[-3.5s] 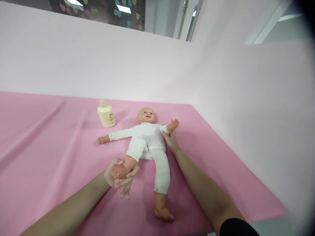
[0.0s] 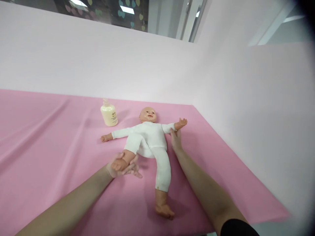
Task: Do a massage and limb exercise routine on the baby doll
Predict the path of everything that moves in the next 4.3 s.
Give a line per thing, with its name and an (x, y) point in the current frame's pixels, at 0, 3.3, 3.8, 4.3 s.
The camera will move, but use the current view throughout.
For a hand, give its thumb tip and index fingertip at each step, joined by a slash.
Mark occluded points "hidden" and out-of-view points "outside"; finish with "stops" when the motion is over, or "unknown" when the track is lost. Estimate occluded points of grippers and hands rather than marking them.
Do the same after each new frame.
left hand: (123, 154)/(129, 166) (131, 146)/(135, 160) (133, 183)/(142, 188) (134, 149)/(136, 164)
right hand: (169, 130)/(174, 121) (159, 136)/(155, 130) (169, 129)/(171, 123) (163, 132)/(164, 126)

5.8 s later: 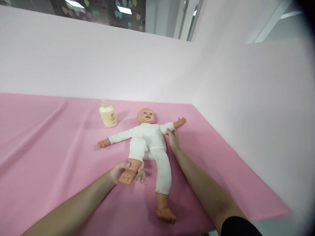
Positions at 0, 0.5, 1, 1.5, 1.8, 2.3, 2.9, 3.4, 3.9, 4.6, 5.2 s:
left hand: (130, 164)/(137, 173) (132, 150)/(137, 161) (126, 195)/(140, 197) (121, 178)/(131, 190) (127, 152)/(133, 166) (132, 160)/(140, 173) (129, 182)/(137, 196) (133, 148)/(137, 166) (134, 162)/(139, 178) (131, 179)/(139, 190) (133, 146)/(138, 160)
right hand: (168, 129)/(170, 123) (158, 138)/(154, 132) (169, 129)/(170, 124) (170, 129)/(172, 123) (160, 136)/(159, 130) (160, 135)/(159, 128) (172, 128)/(173, 125) (158, 137)/(156, 131) (161, 133)/(162, 126) (171, 128)/(171, 124) (160, 138)/(156, 134)

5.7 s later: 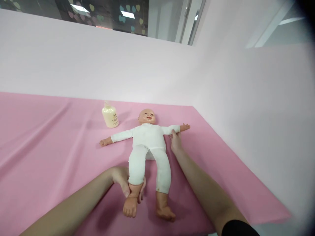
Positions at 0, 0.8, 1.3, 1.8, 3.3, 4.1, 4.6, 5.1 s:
left hand: (121, 205)/(140, 196) (131, 147)/(136, 158) (129, 182)/(141, 188) (125, 183)/(138, 190) (115, 185)/(130, 188) (133, 165)/(144, 176) (133, 187)/(144, 192) (132, 160)/(139, 172)
right hand: (172, 129)/(176, 125) (160, 138)/(156, 134) (165, 132)/(168, 126) (173, 129)/(173, 125) (168, 131)/(172, 124) (160, 137)/(160, 131) unknown

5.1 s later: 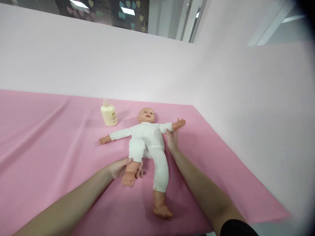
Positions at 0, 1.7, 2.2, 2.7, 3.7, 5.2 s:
left hand: (131, 159)/(138, 171) (125, 154)/(134, 164) (129, 174)/(139, 182) (123, 171)/(135, 182) (132, 141)/(138, 155) (126, 191)/(133, 189)
right hand: (167, 130)/(172, 122) (156, 138)/(157, 129) (161, 133)/(164, 124) unknown

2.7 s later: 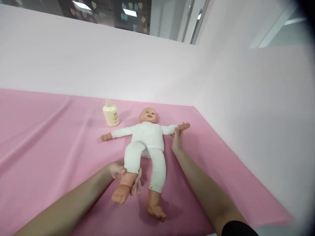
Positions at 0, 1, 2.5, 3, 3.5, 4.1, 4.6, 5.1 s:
left hand: (124, 171)/(136, 182) (133, 141)/(139, 155) (127, 191)/(134, 188) (120, 204)/(134, 195) (130, 147)/(136, 158) (135, 146)/(141, 156) (131, 171)/(140, 176) (128, 176)/(139, 180)

